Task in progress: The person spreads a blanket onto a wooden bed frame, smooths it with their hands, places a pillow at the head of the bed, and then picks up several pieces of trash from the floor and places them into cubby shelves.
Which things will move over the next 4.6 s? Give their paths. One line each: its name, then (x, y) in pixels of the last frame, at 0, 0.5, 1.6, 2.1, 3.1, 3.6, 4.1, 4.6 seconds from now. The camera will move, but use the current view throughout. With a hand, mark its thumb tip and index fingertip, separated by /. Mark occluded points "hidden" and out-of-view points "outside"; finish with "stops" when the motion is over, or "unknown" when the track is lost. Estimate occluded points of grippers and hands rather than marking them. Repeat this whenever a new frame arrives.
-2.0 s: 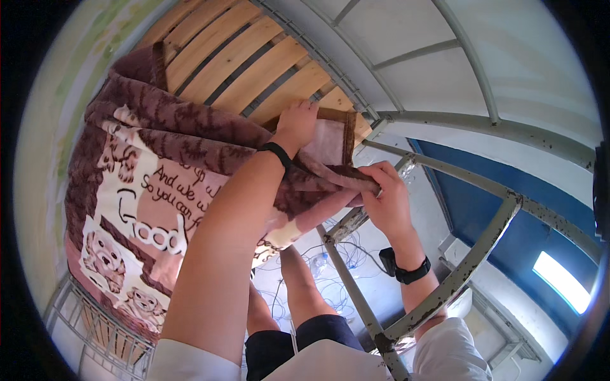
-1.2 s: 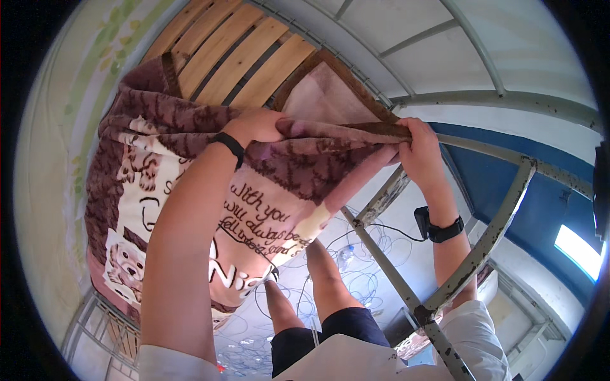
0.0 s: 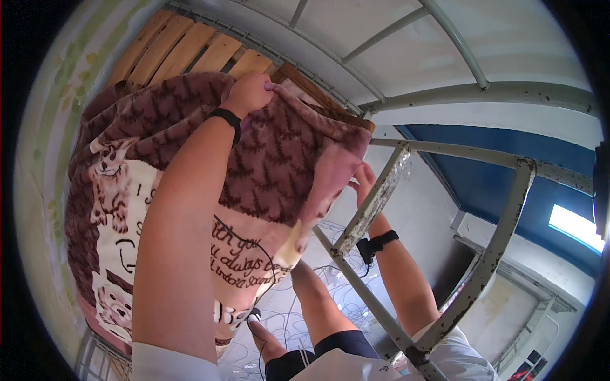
brown and pink puppy-print blanket: (176, 257) (179, 270) (174, 268) (174, 268) (145, 262) (152, 270) (153, 270) (166, 272)
left hand: (272, 90)/(266, 85) (267, 45)/(267, 36) (191, 306)/(175, 296) (135, 232)/(118, 223) (131, 190)/(114, 187) (128, 195)/(112, 193) (121, 185)/(107, 179) unknown
right hand: (360, 163)/(353, 159) (356, 129)/(345, 116) (341, 212)/(339, 210) (132, 171)/(144, 166) outside (212, 42)/(217, 31) (232, 17)/(240, 14) (276, 80)/(287, 77)

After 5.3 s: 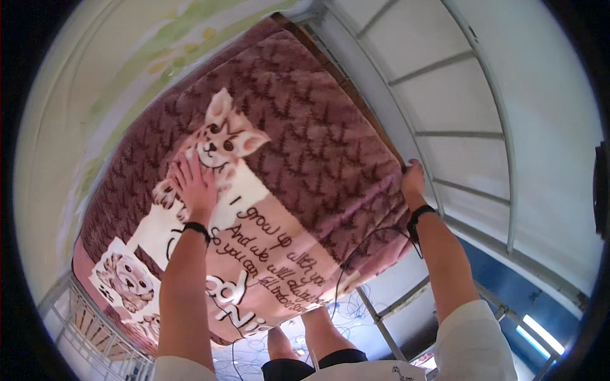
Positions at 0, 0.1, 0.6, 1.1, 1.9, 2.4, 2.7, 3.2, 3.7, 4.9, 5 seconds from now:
brown and pink puppy-print blanket: (205, 271) (198, 275) (182, 266) (187, 260) (195, 266) (195, 266) (195, 266) (195, 266) (189, 267) (192, 270) (194, 270)
left hand: (206, 168)/(192, 151) (202, 168)/(187, 152) (209, 170)/(191, 153) (212, 161)/(200, 138) (213, 155)/(210, 132) (154, 206)/(144, 192) (105, 228)/(96, 220) (98, 196)/(94, 186) (96, 202)/(94, 195) (96, 182)/(98, 176) (99, 178)/(102, 174)
right hand: (404, 163)/(407, 159) (393, 149)/(393, 142) (277, 29)/(277, 34) (302, 4)/(309, 1) (221, 114)/(221, 91) (179, 156)/(170, 143) (137, 223)/(134, 203) stops

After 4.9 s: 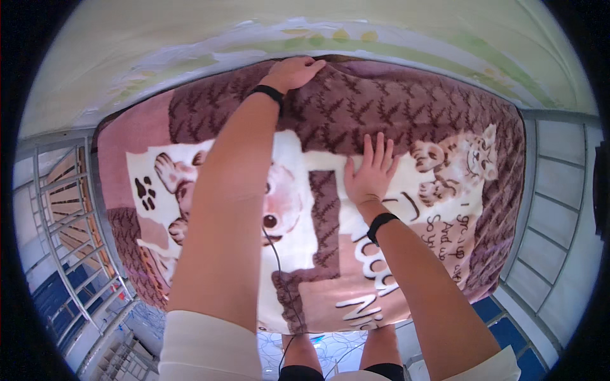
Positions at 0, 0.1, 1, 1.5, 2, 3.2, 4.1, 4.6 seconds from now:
left hand: (323, 61)/(309, 57) (325, 61)/(312, 61) (354, 71)/(340, 59) (209, 98)/(203, 86) (158, 214)/(145, 202) (259, 310)/(260, 306) outside outside
right hand: (351, 156)/(369, 134) (353, 157)/(370, 135) (354, 157)/(370, 133) (356, 154)/(370, 133) (364, 145)/(380, 123) (357, 295)/(364, 283) (288, 375)/(298, 374) (150, 346)/(157, 345)

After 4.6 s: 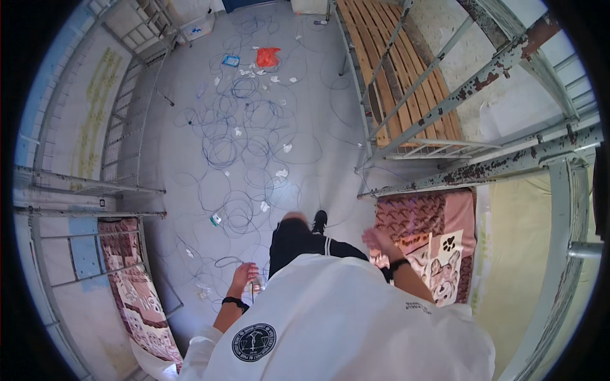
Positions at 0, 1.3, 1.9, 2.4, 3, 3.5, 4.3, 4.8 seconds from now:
left hand: (249, 263)/(255, 265) (280, 36)/(282, 40) outside outside outside outside/(274, 0) outside outside
right hand: (370, 228)/(365, 231) (368, 28)/(364, 33) (375, 7)/(371, 10) (352, 18)/(350, 21) outside outside outside outside

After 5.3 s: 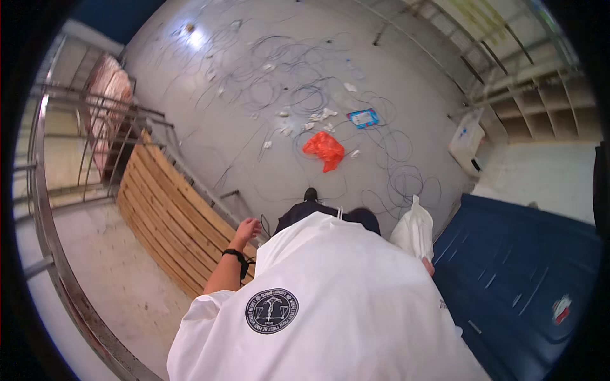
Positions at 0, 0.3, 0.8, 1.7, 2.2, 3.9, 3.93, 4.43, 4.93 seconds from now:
white pillow: (413, 231) (413, 190) (355, 43) outside outside outside (150, 1) (133, 15) (120, 29)
left hand: (257, 218)/(259, 221) (257, 208)/(260, 211) (228, 122)/(232, 125) (220, 79)/(225, 82) (207, 46)/(210, 48) (145, 20)/(149, 17) (144, 21)/(148, 19) (120, 28)/(127, 26) (107, 50)/(112, 43)
right hand: (425, 254)/(423, 259) (457, 205)/(455, 208) (417, 23)/(416, 22) outside outside outside outside outside (120, 13)/(119, 15)

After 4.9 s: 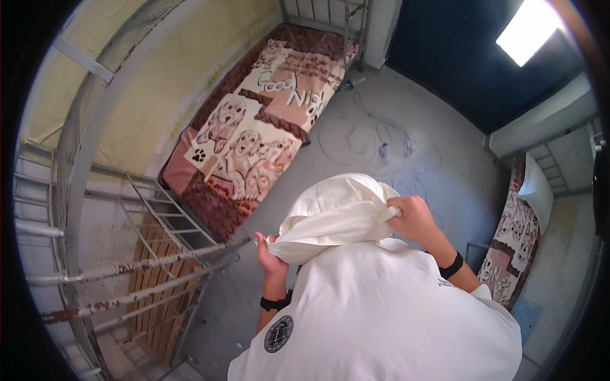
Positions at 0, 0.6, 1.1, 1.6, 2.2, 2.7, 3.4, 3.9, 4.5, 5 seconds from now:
white pillow: (338, 214) (338, 163) (334, 106) (317, 89) (323, 31) (305, 12) (311, 38) stops
left hand: (254, 233)/(271, 246) (257, 131)/(265, 150) (291, 59)/(297, 78) (308, 29)/(319, 46) (255, 86)/(258, 90) (260, 105)/(259, 110) (232, 135)/(233, 140) (235, 125)/(236, 129) (271, 141)/(270, 146) (286, 143)/(282, 146)
right hand: (390, 220)/(388, 209) (391, 177)/(395, 171) (379, 95)/(376, 66) (342, 78)/(342, 74) (334, 5)/(325, 11) outside (315, 67)/(318, 74) (371, 129)/(370, 132) (378, 174)/(368, 180) (377, 210)/(370, 210)

